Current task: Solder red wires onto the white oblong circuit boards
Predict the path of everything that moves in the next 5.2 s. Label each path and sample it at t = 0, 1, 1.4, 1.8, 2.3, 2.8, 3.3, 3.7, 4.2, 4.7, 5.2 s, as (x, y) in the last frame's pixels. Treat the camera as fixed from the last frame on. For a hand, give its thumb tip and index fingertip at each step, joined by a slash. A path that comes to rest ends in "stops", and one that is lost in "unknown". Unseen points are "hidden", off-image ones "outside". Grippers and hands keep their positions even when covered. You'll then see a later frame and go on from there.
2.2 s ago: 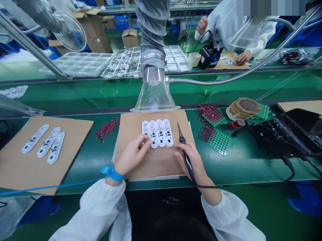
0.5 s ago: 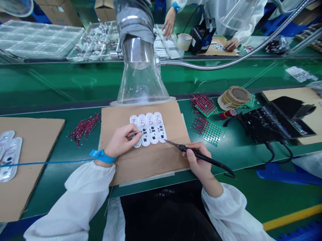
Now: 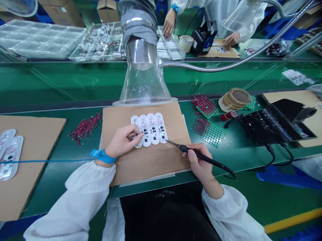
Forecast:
black soldering iron: (197, 154) (197, 154) (198, 153) (198, 153) (191, 153) (190, 153) (186, 153) (186, 153) (188, 153) (181, 154) (179, 154)
thin solder wire: (116, 171) (115, 171) (115, 170) (115, 170) (114, 173) (113, 172) (112, 173) (112, 174) (110, 174) (110, 165) (110, 165)
left hand: (141, 134)/(138, 138) (138, 133)/(135, 136) (138, 133)/(135, 136) (138, 133)/(135, 136) (138, 133)/(134, 137) (139, 134)/(135, 138) (139, 135)/(135, 139) (139, 135)/(135, 139) (136, 134)/(132, 138) stops
right hand: (187, 149)/(186, 149) (189, 150)/(188, 149) (188, 147)/(187, 148) (191, 148)/(190, 149) (181, 148)/(181, 148) (181, 148)/(180, 148) (178, 148)/(178, 148) (176, 149)/(177, 149) (178, 148)/(178, 148) (172, 149)/(171, 148) (170, 149)/(169, 149)

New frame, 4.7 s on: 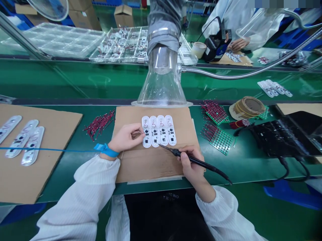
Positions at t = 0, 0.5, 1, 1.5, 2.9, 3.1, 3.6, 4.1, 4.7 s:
black soldering iron: (190, 158) (187, 158) (186, 157) (185, 157) (187, 156) (182, 156) (179, 156) (179, 156) (176, 156)
thin solder wire: (121, 162) (121, 162) (120, 163) (119, 163) (111, 161) stops
left hand: (145, 135)/(141, 137) (145, 135)/(141, 138) (144, 136)/(142, 139) (144, 136)/(142, 139) (135, 137)/(133, 136) (135, 137)/(132, 136) (136, 138)/(134, 137) stops
right hand: (180, 152)/(179, 152) (179, 152)/(178, 152) (177, 153)/(176, 152) (176, 153)/(176, 152) (180, 150)/(177, 150) (174, 151)/(172, 151) (171, 151)/(170, 151) (171, 151)/(170, 151) (167, 152)/(167, 152)

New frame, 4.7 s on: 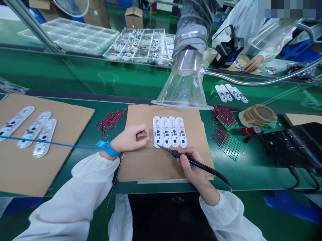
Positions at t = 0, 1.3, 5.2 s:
black soldering iron: (189, 159) (224, 151) (222, 159)
thin solder wire: (122, 161) (137, 118) (139, 112)
white oblong circuit board: hidden (226, 90) (152, 123)
white oblong circuit board: hidden (218, 90) (157, 120)
left hand: (147, 138)/(145, 139) (139, 119)/(137, 118) (143, 116)/(135, 114)
right hand: (180, 155)/(179, 154) (220, 147)/(216, 142) (212, 158)/(211, 152)

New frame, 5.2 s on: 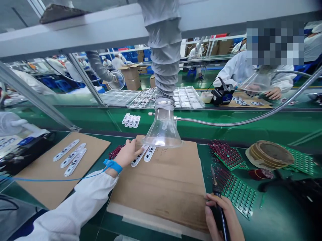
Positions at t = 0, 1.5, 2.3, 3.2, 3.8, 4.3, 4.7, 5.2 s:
black soldering iron: (219, 209) (218, 212) (200, 194) (188, 188) (194, 191) (213, 192) (215, 198) (214, 198)
thin solder wire: (139, 145) (131, 167) (125, 175) (128, 190) (130, 207) (135, 180) stops
white oblong circuit board: hidden hidden (152, 140) (156, 170) stops
white oblong circuit board: (139, 155) (169, 170) stops
white oblong circuit board: (150, 153) (180, 172) (180, 172) (181, 174) (179, 177) stops
left hand: (142, 149)/(137, 146) (156, 148)/(154, 145) (153, 147)/(147, 146) (154, 175)/(150, 177) (173, 183)/(169, 192) (153, 158)/(152, 158) (153, 159)/(151, 159) (155, 161)/(153, 162)
right hand: (207, 205)/(206, 196) (209, 204)/(207, 197) (190, 189)/(189, 179) (179, 183)/(179, 175) (186, 186)/(183, 190) (204, 185)/(209, 181) (208, 188)/(206, 191) (204, 187)/(204, 189)

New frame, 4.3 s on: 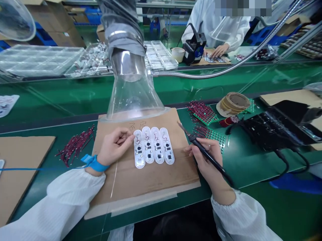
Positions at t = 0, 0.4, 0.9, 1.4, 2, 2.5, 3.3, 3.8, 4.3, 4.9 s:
black soldering iron: (202, 149) (204, 153) (202, 153) (199, 152) (196, 152) (193, 147) (192, 146) (188, 147) (187, 147) (179, 147)
thin solder wire: (116, 169) (116, 170) (117, 170) (116, 169) (116, 169) (115, 166) (115, 167) (115, 166) (113, 165) (112, 162)
left hand: (132, 136)/(130, 137) (133, 137)/(131, 139) (135, 139)/(134, 141) (133, 138)/(131, 139) (134, 137)/(132, 138) (129, 133)/(128, 134) (130, 134)/(129, 135) (131, 134)/(129, 136) (128, 132)/(127, 134) (126, 131)/(124, 133)
right hand: (193, 146)/(196, 140) (197, 147)/(195, 150) (193, 147)/(191, 149) (193, 147)/(190, 150) (190, 147)/(189, 149) (188, 139)/(186, 145) (187, 140)/(184, 145) (180, 143)/(179, 146) (183, 141)/(181, 145) (173, 142)/(172, 144)

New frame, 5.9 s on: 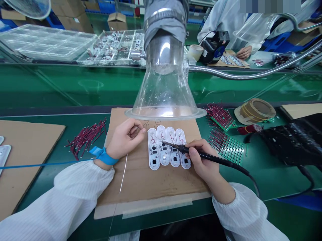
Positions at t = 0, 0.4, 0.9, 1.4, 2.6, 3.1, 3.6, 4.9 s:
black soldering iron: (196, 153) (196, 153) (190, 157) (188, 157) (198, 157) (197, 156) (210, 164) (181, 159)
thin solder wire: (126, 161) (126, 162) (118, 167) (118, 168) (55, 188) (18, 225) (8, 240) (110, 173)
white oblong circuit board: hidden hidden outside outside outside outside outside (144, 150)
left hand: (143, 129)/(141, 131) (141, 131)/(140, 133) (135, 135)/(133, 138) (135, 136)/(133, 139) (56, 127)/(62, 135) (13, 165)/outside (39, 160)/(7, 178) (128, 139)/(123, 145)
right hand: (188, 148)/(186, 148) (187, 148)/(185, 149) (180, 154)/(178, 152) (180, 154)/(179, 151) (194, 155)/(191, 151) (195, 155)/(191, 151) (203, 159)/(198, 156) (173, 153)/(171, 154)

